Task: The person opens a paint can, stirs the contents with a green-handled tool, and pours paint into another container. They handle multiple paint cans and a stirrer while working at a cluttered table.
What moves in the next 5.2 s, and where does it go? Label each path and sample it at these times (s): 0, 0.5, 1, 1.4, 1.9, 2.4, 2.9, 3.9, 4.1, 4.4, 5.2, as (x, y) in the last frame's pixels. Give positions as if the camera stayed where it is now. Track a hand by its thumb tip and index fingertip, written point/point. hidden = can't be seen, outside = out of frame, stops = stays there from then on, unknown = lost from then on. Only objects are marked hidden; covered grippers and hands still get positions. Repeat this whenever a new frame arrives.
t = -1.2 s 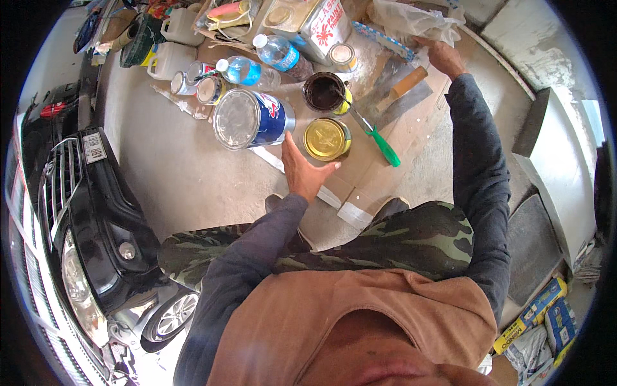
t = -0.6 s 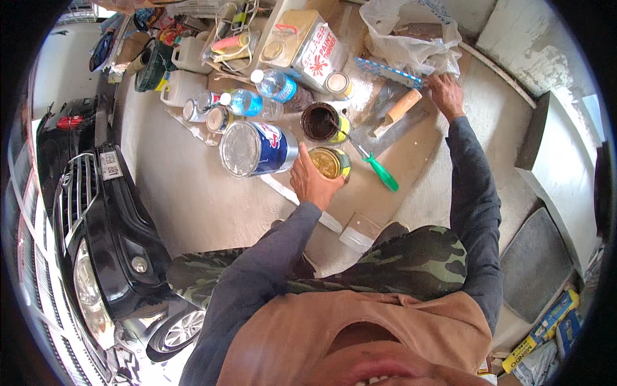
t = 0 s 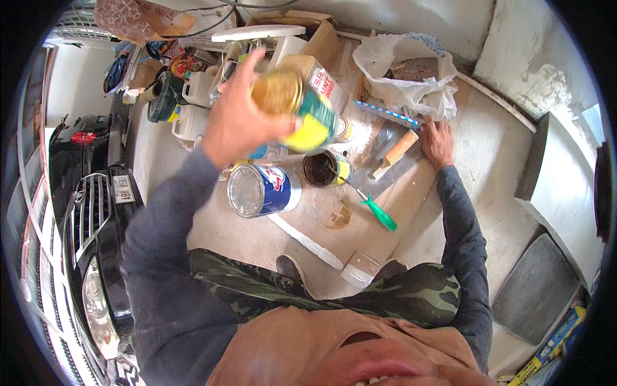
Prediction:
green and yellow can with gold lid: (295, 109) (340, 45) (349, 53) (340, 51) stops
blue-labelled plastic bottle of dark liquid: (287, 136) (287, 136) (287, 136) (287, 136) (287, 136) (283, 138) (270, 138) (325, 154) (327, 153) (329, 148) (317, 143)
left hand: (293, 126)/(260, 61) (336, 54)/(344, 13) (338, 65)/(355, 26) (315, 34)/(309, 8) (269, 139)/(249, 112) (278, 128)/(269, 108) (255, 115)/(251, 113) (288, 130)/(288, 91) (296, 121)/(284, 90) (318, 103)/(318, 87) (309, 115)/(299, 105)
right hand: (423, 128)/(426, 115) (426, 131)/(428, 118) (428, 133)/(428, 118) (424, 132)/(425, 115) (421, 126)/(414, 107) (413, 154)/(411, 138) (369, 195)/(380, 170) (345, 186)/(353, 141) (346, 186)/(356, 137) (342, 187)/(348, 138) (348, 169)/(337, 136)

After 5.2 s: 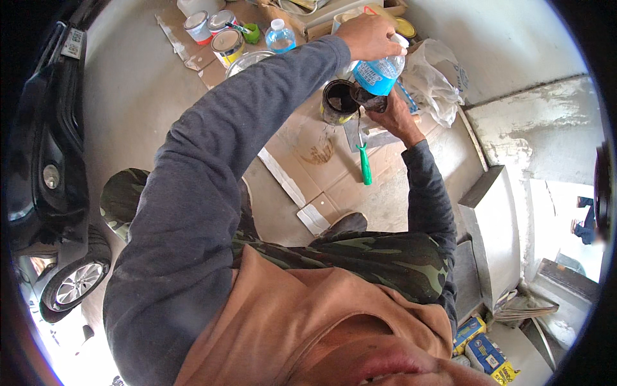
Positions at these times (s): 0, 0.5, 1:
left hand: (403, 54)/(386, 42) (388, 51)/(374, 39) (379, 49)/(365, 40)

